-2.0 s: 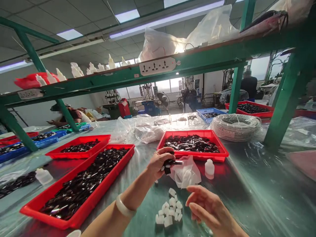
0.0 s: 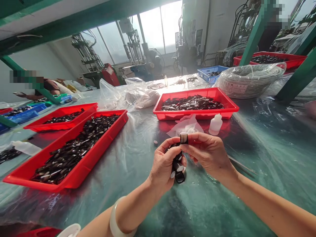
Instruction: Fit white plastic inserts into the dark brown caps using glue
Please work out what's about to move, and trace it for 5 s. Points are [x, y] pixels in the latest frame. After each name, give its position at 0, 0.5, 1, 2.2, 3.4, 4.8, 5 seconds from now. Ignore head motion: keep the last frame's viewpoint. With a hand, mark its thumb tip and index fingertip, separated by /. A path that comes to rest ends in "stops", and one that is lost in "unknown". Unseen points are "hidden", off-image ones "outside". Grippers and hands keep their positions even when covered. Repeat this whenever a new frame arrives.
handful of dark brown caps with white inserts: [177, 165] [179, 165] [178, 165] [179, 166] [178, 169] [171, 166] [171, 166]
bunch of dark brown caps with white inserts: [184, 138] [191, 131] [190, 132] [196, 131] [201, 144] [205, 140] [202, 140]
left hand: [183, 146]/[181, 140] [185, 147]/[183, 140] [186, 149]/[183, 142] [186, 147]/[185, 142] [188, 154]/[187, 136] [178, 146]/[179, 140] [179, 148]/[177, 146]
right hand: [180, 147]/[181, 140] [188, 139]/[189, 136] [187, 140]/[187, 135] [190, 138]/[198, 144] [183, 145]/[189, 149] [190, 138]/[190, 130] [190, 142]/[191, 133]

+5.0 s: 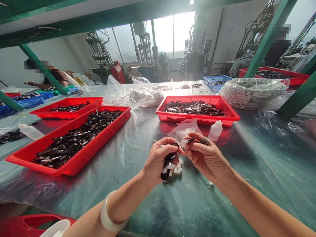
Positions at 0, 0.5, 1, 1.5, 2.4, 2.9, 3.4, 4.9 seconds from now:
handful of dark brown caps with white inserts: [168, 163] [171, 167] [166, 165] [169, 165] [168, 161] [170, 163] [165, 164] [167, 170]
bunch of dark brown caps with white inserts: [201, 142] [195, 150] [194, 149] [193, 149] [191, 157] [191, 160] [193, 155] [197, 157]
dark brown cap: hidden hidden hidden hidden hidden hidden [173, 162] [182, 182]
left hand: [178, 147]/[176, 145] [182, 153]/[180, 149] [179, 151]/[178, 141] [178, 150]/[184, 137] [178, 137]/[180, 140] [181, 139]/[181, 141] [174, 132]/[179, 142] [185, 147]/[192, 144]
right hand: [190, 143]/[191, 134] [184, 143]/[186, 147] [183, 142]/[184, 147] [183, 143]/[183, 144] [181, 153]/[182, 152] [178, 147]/[181, 160] [182, 146]/[184, 153] [186, 146]/[188, 162]

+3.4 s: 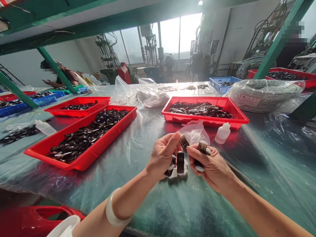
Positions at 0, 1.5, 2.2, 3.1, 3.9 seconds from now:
handful of dark brown caps with white inserts: [172, 163] [174, 170] [172, 163] hidden hidden
dark brown cap: [180, 163] [189, 183] [189, 183] [189, 183] [193, 186]
left hand: [182, 132]/[186, 143] [193, 148]/[200, 145] [197, 150]/[184, 156] [201, 159]/[196, 166] [183, 191]/[184, 188]
right hand: [189, 147]/[191, 154] [194, 147]/[195, 163] [190, 147]/[191, 163] [185, 152]/[186, 157] [191, 144]/[196, 159]

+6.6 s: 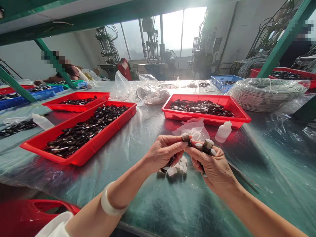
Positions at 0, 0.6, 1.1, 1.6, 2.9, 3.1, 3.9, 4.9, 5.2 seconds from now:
handful of dark brown caps with white inserts: [169, 163] [168, 163] [167, 161] [165, 154] [171, 162] [171, 164] [173, 149] [168, 151] [169, 151]
bunch of dark brown caps with white inserts: [205, 151] [203, 151] [200, 153] [196, 156] [201, 156] [203, 158] [198, 162] [165, 209] [164, 207]
left hand: [188, 141]/[195, 140] [187, 142]/[196, 142] [185, 136]/[192, 141] [170, 123]/[176, 130] [189, 144]/[192, 155] [191, 148]/[199, 144] [197, 150]/[190, 157] [162, 122]/[177, 134] [167, 124]/[179, 137]
right hand: [187, 147]/[188, 147] [187, 147]/[189, 150] [186, 149]/[190, 154] [179, 159]/[185, 159] [188, 154]/[194, 162] [191, 153]/[194, 162] [192, 145]/[188, 158] [168, 208]/[156, 206] [169, 207]/[166, 207]

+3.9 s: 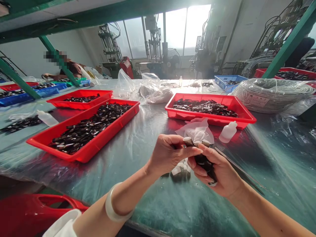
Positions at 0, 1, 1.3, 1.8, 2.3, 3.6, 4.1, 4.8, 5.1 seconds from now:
handful of dark brown caps with white inserts: [179, 147] [173, 150] [173, 149] [169, 148] [177, 153] [192, 150] [193, 149] [188, 140] [192, 139]
bunch of dark brown caps with white inserts: [204, 161] [170, 207] [169, 205] [180, 180] [192, 159] [216, 146] [217, 145] [211, 149] [215, 146]
left hand: [204, 149]/[196, 156] [168, 121]/[182, 133] [172, 122]/[183, 136] [167, 121]/[178, 133] [174, 128]/[184, 140] [192, 138]/[199, 137] [193, 138]/[200, 136] [197, 141]/[197, 125] [199, 143]/[198, 126]
right hand: [198, 145]/[194, 157] [173, 207]/[161, 204] [173, 205]/[170, 205] [171, 179]/[169, 183] [177, 160]/[181, 158] [202, 141]/[201, 139] [202, 141]/[200, 139] [195, 147]/[200, 147] [198, 143]/[203, 144]

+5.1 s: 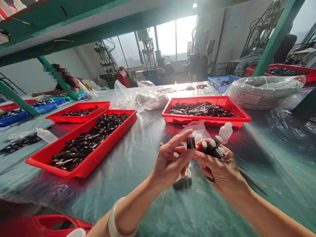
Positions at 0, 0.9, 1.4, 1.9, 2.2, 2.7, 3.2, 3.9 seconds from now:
handful of dark brown caps with white inserts: [188, 145] [193, 144] [188, 142] [188, 142] [192, 143] [195, 142] hidden hidden
bunch of dark brown caps with white inserts: [211, 150] [215, 149] [209, 155] [208, 154] [210, 152] [215, 149] [234, 135] [229, 136]
left hand: [195, 149]/[193, 132] [192, 144]/[201, 141] [200, 150]/[196, 146] [199, 147]/[199, 146] [193, 147]/[204, 148] [194, 146]/[204, 158] [198, 146]/[204, 147] [199, 147]/[205, 149]
right hand: [194, 149]/[200, 149] [199, 147]/[200, 145] [196, 148]/[194, 150] [196, 149]/[194, 149] [195, 152]/[199, 150] [195, 149]/[205, 147] [210, 132]/[226, 134] [207, 135]/[217, 136]

